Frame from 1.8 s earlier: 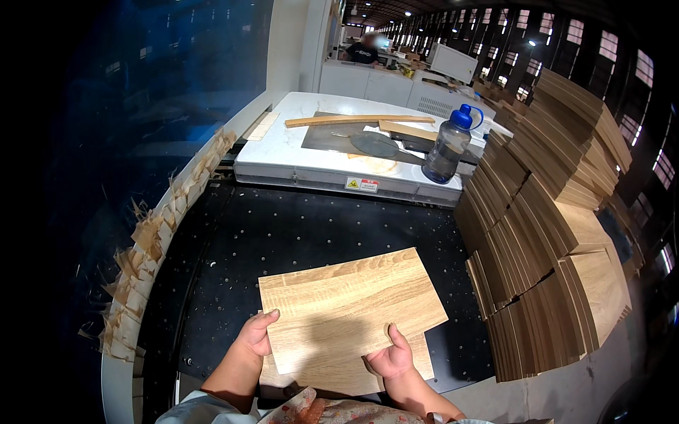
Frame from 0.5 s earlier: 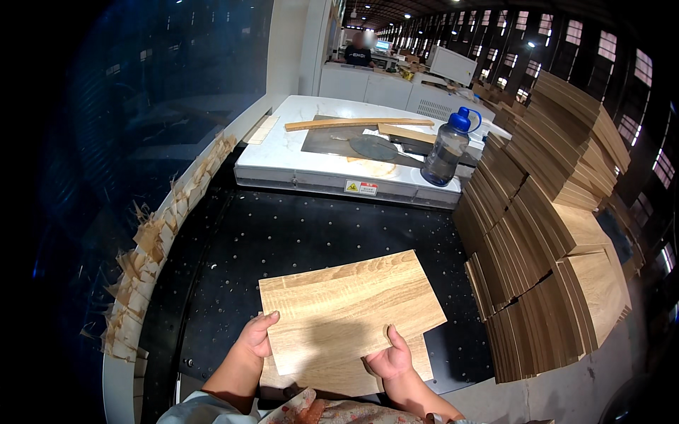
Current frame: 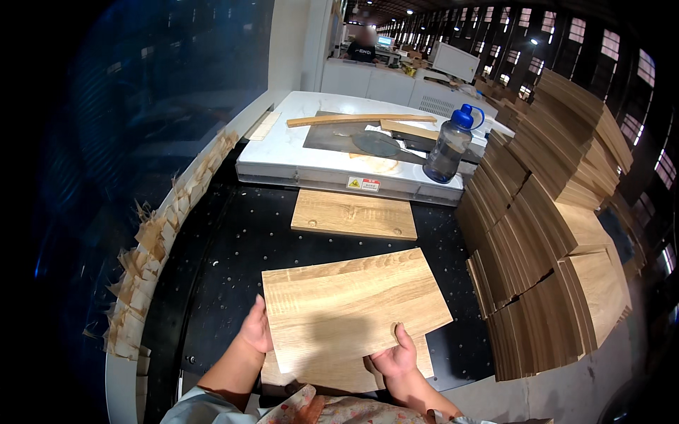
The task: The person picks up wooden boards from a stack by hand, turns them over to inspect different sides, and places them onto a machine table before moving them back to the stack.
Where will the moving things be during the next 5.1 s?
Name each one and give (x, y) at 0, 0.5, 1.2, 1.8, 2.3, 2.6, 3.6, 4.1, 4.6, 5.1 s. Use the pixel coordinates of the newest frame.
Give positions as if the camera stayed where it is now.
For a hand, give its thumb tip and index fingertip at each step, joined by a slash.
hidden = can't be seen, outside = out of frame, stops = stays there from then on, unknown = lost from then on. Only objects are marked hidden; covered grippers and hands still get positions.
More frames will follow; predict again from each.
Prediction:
light oak wooden board: (355, 307) (396, 310) (405, 281) (334, 249) (323, 239) (322, 243) (272, 209) stops
light oak wooden board with drilled holes: (353, 214) (356, 215) (312, 298) (332, 348) (354, 342) stops
left hand: (266, 297)/(292, 295) (314, 238)/(314, 225) (272, 331)/(271, 329) (281, 383)/(280, 380) (354, 289)/(361, 267) (376, 285)/(382, 259) (337, 232)/(332, 217) (317, 229)/(303, 211) (316, 233)/(304, 213) unknown
right hand: (401, 324)/(384, 311) (448, 334)/(429, 318) (469, 314)/(450, 296) (361, 255)/(350, 251) (461, 336)/(466, 330) (452, 369)/(461, 357) stops

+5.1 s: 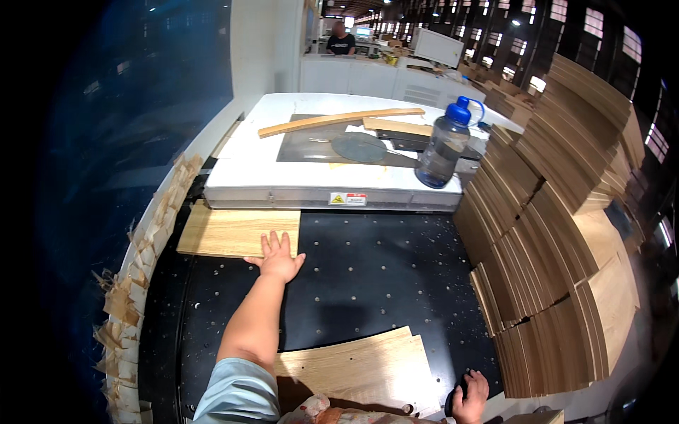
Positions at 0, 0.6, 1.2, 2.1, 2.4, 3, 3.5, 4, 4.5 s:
light oak wooden board: (611, 299) (611, 299) (611, 299) (594, 309) (594, 327) (471, 328) (364, 351) (356, 335) (359, 332)
right hand: (460, 388)/(468, 376) (449, 382)/(457, 372) (592, 363)/(610, 355) (607, 361)/(602, 350) (618, 369)/(612, 355) (461, 409)/(475, 371) (430, 376)/(406, 350) (429, 363)/(405, 337) (406, 388)/(386, 362)

